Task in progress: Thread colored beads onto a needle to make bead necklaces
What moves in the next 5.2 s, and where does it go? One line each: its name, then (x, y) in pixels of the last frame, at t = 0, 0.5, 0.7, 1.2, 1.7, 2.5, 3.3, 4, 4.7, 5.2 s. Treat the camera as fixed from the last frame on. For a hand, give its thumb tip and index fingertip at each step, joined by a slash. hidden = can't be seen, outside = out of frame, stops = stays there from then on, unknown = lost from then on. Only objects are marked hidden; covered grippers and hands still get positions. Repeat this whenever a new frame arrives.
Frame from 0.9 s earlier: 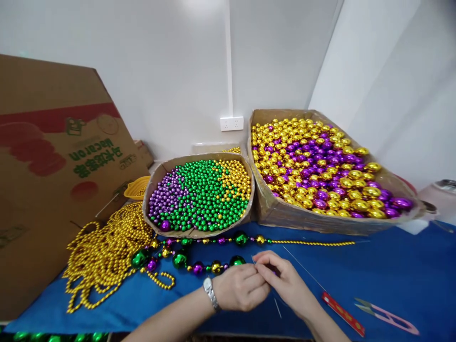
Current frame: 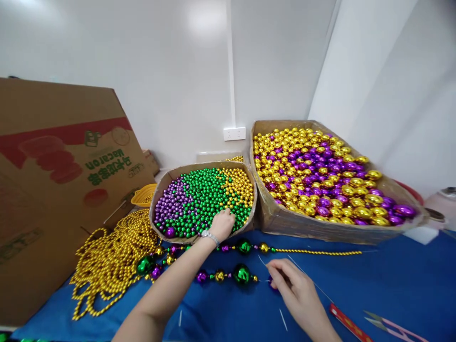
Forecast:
gold, green and purple bead necklace: (207, 266) (195, 262) (199, 265) (199, 266) (200, 265) (205, 268) (227, 261) (221, 259) (216, 271) (203, 271)
small green bead: hidden (244, 244) (248, 253) (251, 256) (255, 262) hidden (291, 293) (291, 293) (281, 294) (274, 294)
left hand: (229, 220)/(234, 222) (242, 240)/(245, 238) (246, 249)/(248, 247) (249, 252)/(252, 248) (254, 261)/(254, 250) (273, 269)/(272, 270) (307, 264)/(301, 266) (296, 251)/(292, 255) (302, 260)/(294, 265) (290, 273)/(284, 276)
right hand: (271, 267)/(268, 273) (266, 274)/(264, 259) (264, 276)/(263, 258) (263, 279)/(261, 259) (265, 278)/(263, 259) (274, 268)/(266, 262) (345, 251)/(338, 253) (362, 247)/(364, 246) (305, 261)/(287, 256) (302, 259)/(306, 269)

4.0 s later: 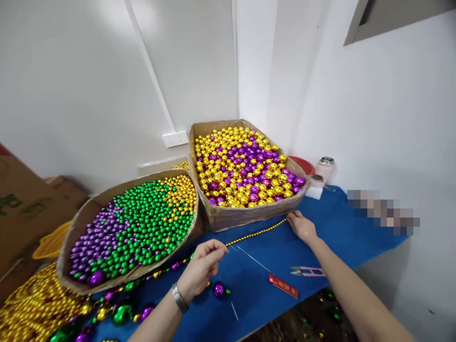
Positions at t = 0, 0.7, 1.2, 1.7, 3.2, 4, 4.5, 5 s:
gold, green and purple bead necklace: (164, 285) (137, 312) (131, 315) (118, 336) (130, 325) (114, 337) stops
small green bead: (228, 292) (220, 296) (214, 299) (212, 297) hidden hidden hidden hidden
left hand: (226, 249)/(226, 252) (226, 257)/(224, 263) (222, 272)/(221, 276) (226, 267)/(224, 272) (219, 277)/(221, 279) (209, 287)/(220, 280) (211, 291)/(217, 283) (208, 295)/(220, 288)
right hand: (286, 219)/(288, 217) (230, 256)/(216, 258) (229, 255)/(235, 261) (211, 219)/(216, 230) (223, 294)/(226, 301) (219, 283)/(220, 289) (221, 281)/(216, 278) (210, 302)/(214, 308)

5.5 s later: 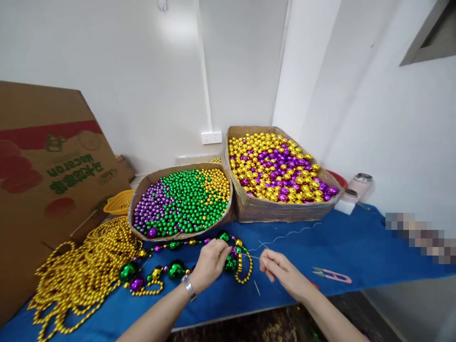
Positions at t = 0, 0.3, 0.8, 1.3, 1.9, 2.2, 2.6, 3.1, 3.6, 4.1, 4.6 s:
gold, green and purple bead necklace: (184, 260) (183, 260) (183, 259) (183, 256) (200, 260) (206, 264) (192, 257) (205, 265) (199, 272) (184, 279) (184, 278)
left hand: (232, 246)/(231, 255) (227, 238)/(228, 248) (231, 248)/(228, 259) (237, 220)/(241, 227) (221, 199)/(220, 210) (232, 226)/(233, 237) (246, 243)/(253, 249) (239, 228)/(240, 236) (240, 222)/(236, 232) (243, 250)/(244, 259) (238, 254)/(240, 263)
right hand: (260, 256)/(262, 268) (258, 257)/(258, 267) (266, 239)/(270, 252) (250, 231)/(248, 237) (241, 204)/(250, 211) (248, 223)/(252, 230) (250, 245)/(246, 259) (250, 238)/(243, 236) (241, 253)/(237, 234) (251, 256)/(246, 248) (254, 247)/(251, 247)

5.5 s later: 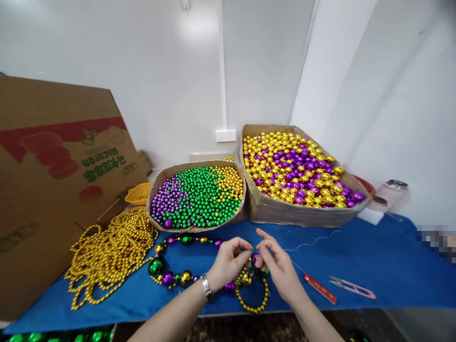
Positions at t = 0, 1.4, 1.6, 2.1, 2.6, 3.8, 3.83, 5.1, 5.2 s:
left hand: (253, 249)/(251, 249) (252, 254)/(256, 257) (240, 249)/(238, 256) (233, 238)/(230, 245) (244, 236)/(251, 241) (257, 247)/(257, 256) (257, 248)/(257, 258) (236, 246)/(234, 256) (237, 244)/(237, 255)
right hand: (261, 246)/(257, 252) (256, 254)/(262, 268) (272, 254)/(275, 265) (288, 245)/(289, 259) (276, 249)/(270, 250) (252, 255)/(247, 253) (252, 254)/(247, 255) (280, 257)/(284, 270) (275, 256)/(276, 264)

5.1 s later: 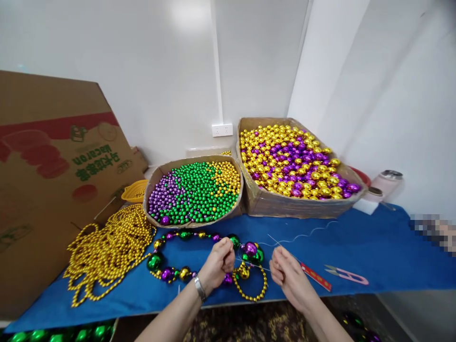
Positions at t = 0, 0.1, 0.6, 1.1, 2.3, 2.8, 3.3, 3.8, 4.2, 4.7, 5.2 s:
small green bead: hidden hidden hidden hidden (255, 251) (256, 256) (256, 254) (245, 240) (259, 256) (262, 260) (262, 260)
pink thread snips: (348, 275) (348, 275) (348, 275) (348, 275) (306, 258) (265, 251) (270, 249) (319, 257) (334, 264) stops
long needle with red handle: (316, 276) (316, 276) (316, 276) (316, 276) (316, 276) (311, 272) (308, 268) (306, 266) (293, 259) (276, 248) (276, 248)
left hand: (233, 239)/(231, 248) (234, 237)/(234, 247) (250, 240)/(255, 241) (260, 253)/(258, 238) (257, 255)/(257, 238) (261, 263)/(262, 242) (259, 257)/(259, 237) (246, 242)/(244, 221) (262, 261)/(263, 234) (265, 269)/(265, 237) (266, 269)/(266, 237)
right hand: (276, 248)/(280, 260) (272, 248)/(273, 255) (251, 235)/(252, 246) (270, 205)/(259, 210) (311, 257)/(304, 255) (264, 251)/(264, 260) (277, 249)/(272, 252) (311, 265)/(309, 259) (288, 261)/(284, 260) (265, 246)/(269, 260) (265, 248)/(267, 256)

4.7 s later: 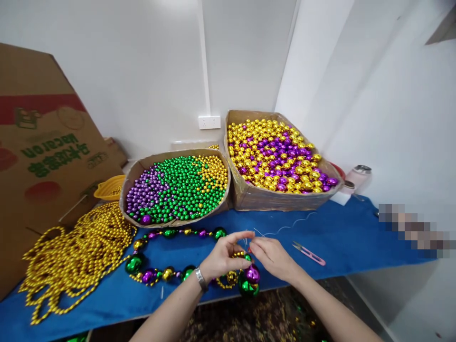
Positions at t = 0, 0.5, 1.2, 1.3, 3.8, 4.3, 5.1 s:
small green bead: (248, 257) (248, 258) (246, 248) (246, 242) hidden hidden hidden
long needle with red handle: (261, 245) (261, 244) (267, 244) (274, 244) (298, 256) stops
left hand: (251, 266)/(251, 234) (251, 266)/(252, 234) (252, 254)/(250, 225) (251, 246)/(248, 219) unknown
right hand: (251, 243)/(254, 256) (251, 245)/(252, 252) (263, 245)/(262, 243) (271, 244)/(269, 242) unknown

